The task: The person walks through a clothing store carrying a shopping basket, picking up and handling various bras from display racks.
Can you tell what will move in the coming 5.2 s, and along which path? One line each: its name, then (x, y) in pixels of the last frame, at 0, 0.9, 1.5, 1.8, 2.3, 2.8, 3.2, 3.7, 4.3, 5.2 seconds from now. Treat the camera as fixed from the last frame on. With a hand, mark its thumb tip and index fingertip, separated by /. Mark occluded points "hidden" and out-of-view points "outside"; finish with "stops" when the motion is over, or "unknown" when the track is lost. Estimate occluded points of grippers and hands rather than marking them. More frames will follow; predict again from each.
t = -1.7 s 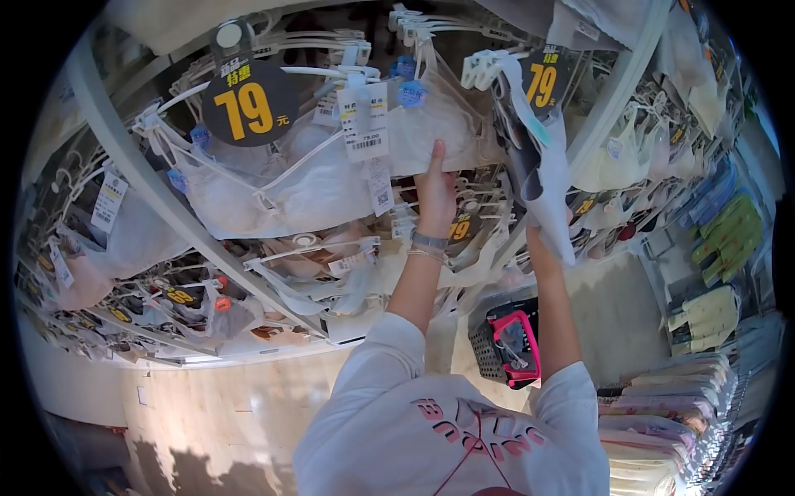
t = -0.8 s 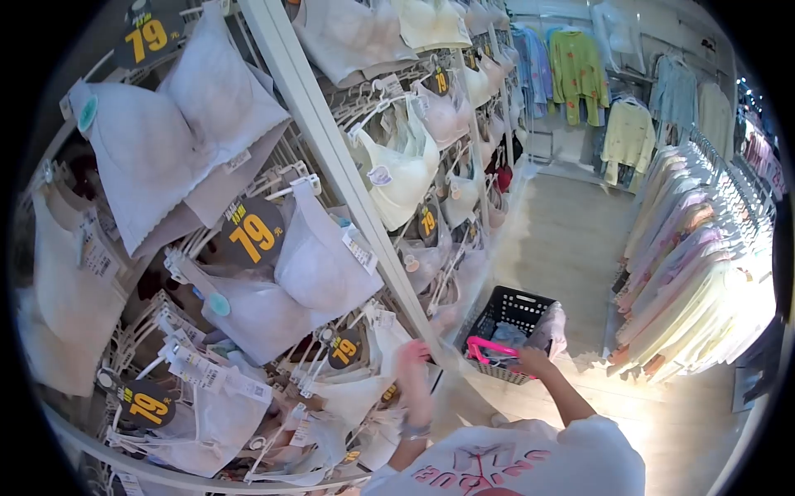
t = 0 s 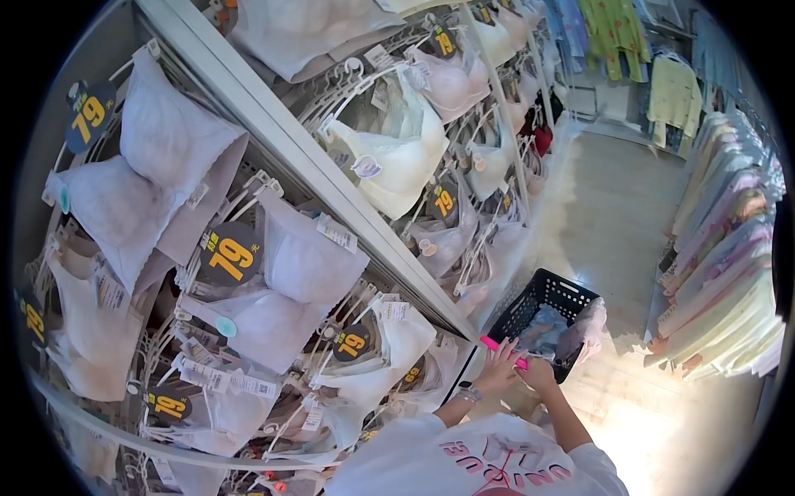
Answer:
black shopping basket with pink handle: (547, 325) (545, 309) (553, 294) (562, 283) (577, 267) (587, 257) (587, 258) (590, 254) (606, 249) (632, 236)
cream lace bra on hanger: (391, 155) (402, 158) (396, 157) (394, 164) (390, 167) (378, 165) (378, 165) (378, 165) (378, 165) hidden
left hand: (515, 375)/(526, 349) (420, 191)/(424, 180) (410, 172)/(401, 164) (407, 178)/(397, 173) (409, 184)/(396, 181) (512, 224)/(516, 223) (558, 226)/(559, 213) (566, 231)/(568, 223) (583, 214)/(585, 206) (626, 197)/(628, 187)
right hand: (515, 370)/(526, 367) (542, 344)/(549, 342) (544, 317)/(551, 314) (548, 297)/(553, 296) (557, 264)/(564, 267) (565, 245)/(571, 248) (570, 241)/(576, 245) (571, 239)/(575, 239) (585, 219)/(590, 221) (628, 199)/(633, 203)

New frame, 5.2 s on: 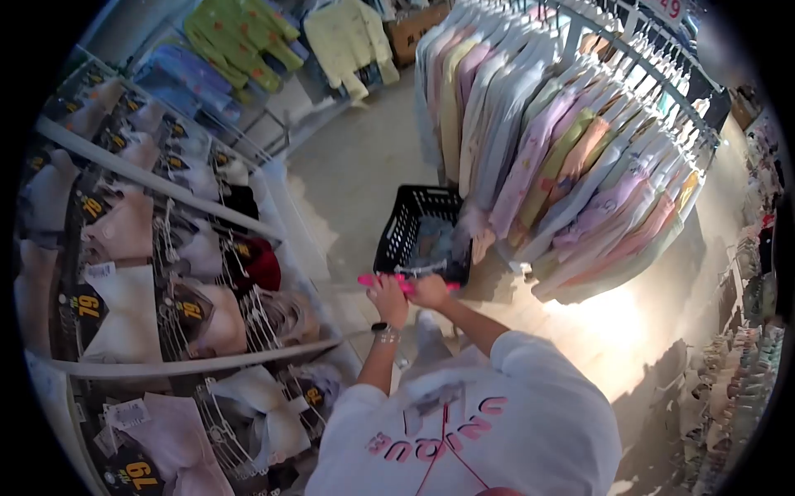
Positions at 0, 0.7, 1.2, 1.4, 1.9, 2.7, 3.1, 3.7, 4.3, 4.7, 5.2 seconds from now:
black shopping basket with pink handle: (426, 238) (399, 253) (430, 256) (441, 263) (463, 286) (506, 338) (534, 377) (556, 420) (571, 469) (594, 474) (611, 471)
left hand: (402, 293)/(393, 280) (410, 311)/(406, 309) (377, 294)/(376, 285) (371, 273)/(372, 263) (390, 244)/(393, 240) (472, 265)/(478, 265) (523, 314)/(528, 315) (564, 355)/(568, 359) (585, 434)/(585, 431) (577, 463)/(581, 464) (583, 480)/(584, 477)
right hand: (406, 293)/(414, 285) (427, 312)/(433, 303) (385, 311)/(393, 310) (368, 298)/(376, 295) (372, 267)/(381, 269) (438, 280)/(445, 282) (488, 322)/(492, 322) (535, 365)/(533, 366) (558, 441)/(555, 444) (554, 480)/(552, 487) (562, 492)/outside

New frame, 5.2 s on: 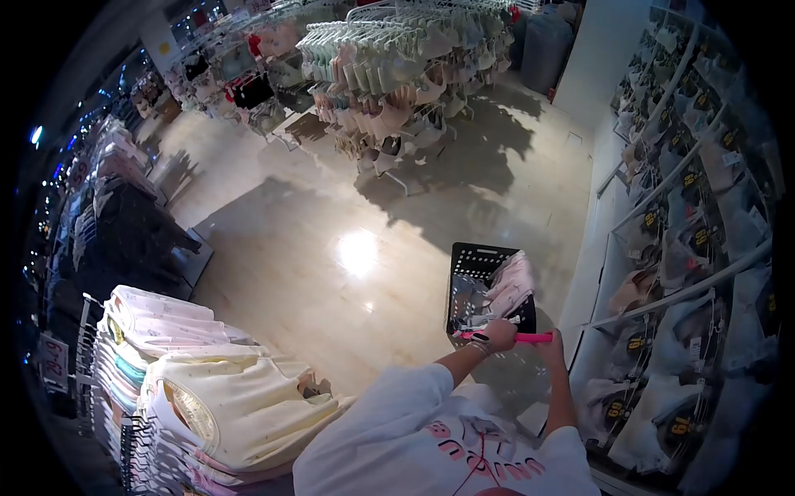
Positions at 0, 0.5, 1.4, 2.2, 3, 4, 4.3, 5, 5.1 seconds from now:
black shopping basket with pink handle: (492, 293) (506, 243) (510, 178) (476, 150) (493, 123) (501, 102) (497, 105) (499, 106) (499, 99)
left hand: (509, 339)/(506, 339) (512, 280)/(506, 279) (496, 209)/(492, 210) (496, 166)/(493, 168) (502, 138)/(498, 139) (409, 77)/(403, 78) (405, 84)/(404, 84) (408, 78)/(405, 80) (408, 79)/(404, 81)
right hand: (531, 344)/(546, 334) (531, 279)/(544, 270) (518, 213)/(531, 209) (515, 177)/(525, 174) (519, 149)/(528, 147) (520, 118)/(530, 119) (521, 117)/(530, 118) (512, 112)/(520, 118) (507, 104)/(514, 109)

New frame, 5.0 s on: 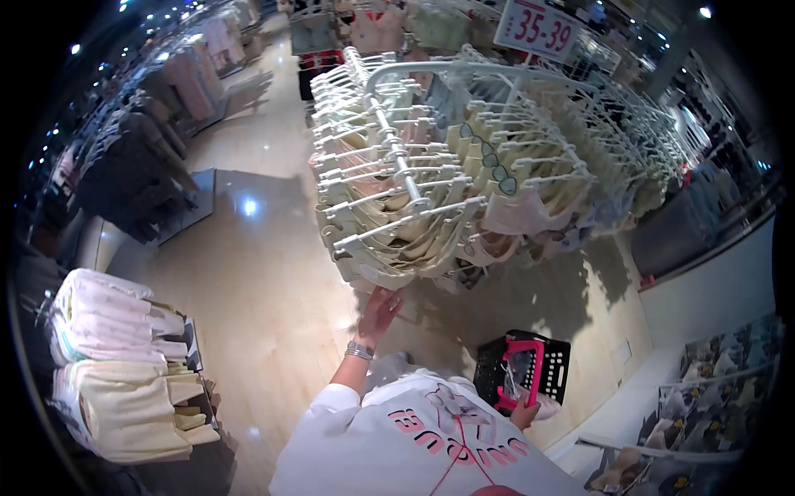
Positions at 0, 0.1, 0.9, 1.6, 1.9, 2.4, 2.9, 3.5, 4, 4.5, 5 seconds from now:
black shopping basket with pink handle: (522, 372) (524, 374) (532, 393) (551, 379) stops
pale green lace bra on hanger: (397, 264) (395, 264) (400, 293) (414, 285) (420, 283) (419, 278) (416, 276) (416, 275) (412, 270) stops
left hand: (382, 292)/(387, 279) (381, 291)/(386, 279) (381, 326)/(384, 308) (377, 317)/(385, 304) (388, 305)/(391, 297) (395, 303)/(394, 294) (390, 301)/(389, 292) (390, 296)/(386, 292) (391, 295)/(388, 287) (378, 300)/(382, 288) (384, 299)/(386, 290)
right hand: (525, 393)/(530, 402) (526, 387)/(530, 394) (536, 347)/(558, 339) (472, 294)/(456, 285) (472, 293)/(459, 285) (459, 292)/(462, 284) (453, 288)/(461, 283) (455, 282)/(461, 280) (447, 283)/(450, 281) stops

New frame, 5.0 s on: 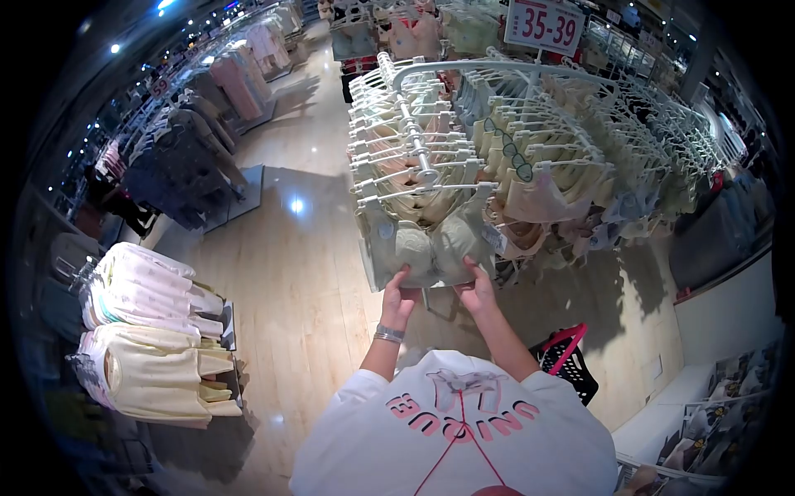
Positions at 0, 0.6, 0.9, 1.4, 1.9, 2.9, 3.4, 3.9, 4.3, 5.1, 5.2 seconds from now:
black shopping basket with pink handle: (565, 365) (565, 365) (565, 365) (565, 365) (565, 365) (565, 365) (567, 374) (575, 371) (585, 359) (628, 347) (632, 340)
left hand: (404, 269)/(407, 263) (378, 262)/(389, 252) (379, 265)/(389, 255) (388, 272)/(394, 265) (393, 272)/(393, 265) (405, 272)/(412, 267) (445, 298)/(448, 297) (493, 309)/(497, 314) (552, 351)/(568, 347) (593, 370)/(592, 365) (600, 366)/(599, 362)
right hand: (468, 260)/(464, 256) (483, 250)/(477, 246) (481, 251)/(475, 247) (481, 268)/(471, 264) (477, 271)/(473, 267) (474, 281)/(469, 277) (573, 339)/(592, 334) (561, 343)/(570, 346) (546, 355)/(551, 355) (597, 371)/(599, 368) (604, 366)/(604, 365)

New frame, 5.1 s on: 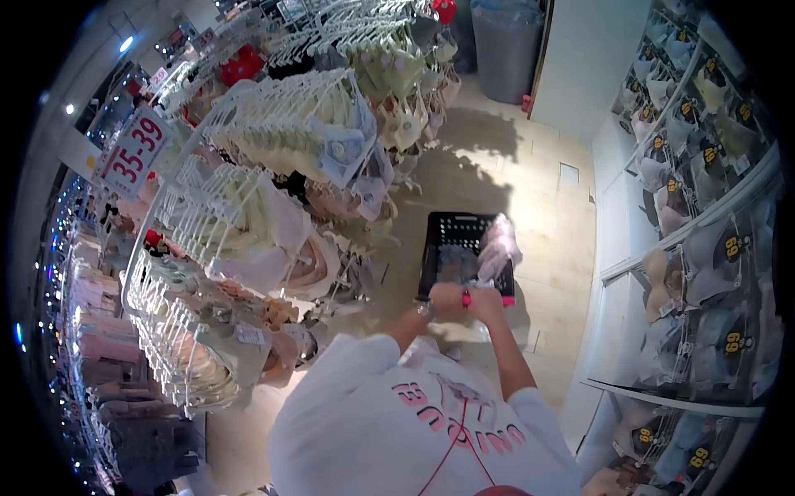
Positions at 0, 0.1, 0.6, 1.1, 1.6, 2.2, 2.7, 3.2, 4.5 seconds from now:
black shopping basket with pink handle: (468, 258) (466, 247) (455, 199) (451, 165) (468, 140) (513, 113) (516, 93) (502, 73) (515, 44)
left hand: (464, 306)/(459, 301) (468, 294)/(464, 290) (461, 241)/(459, 237) (450, 206)/(450, 200) (457, 175)/(457, 173) (485, 142)/(482, 141) (503, 122)/(499, 123) (501, 98)/(499, 100) (499, 62)/(494, 59)
right hand: (468, 302)/(469, 297) (472, 289)/(473, 286) (464, 244)/(465, 236) (455, 211)/(458, 204) (461, 180)/(463, 174) (487, 143)/(489, 142) (505, 124)/(507, 122) (503, 101)/(504, 99) (502, 67)/(501, 64)

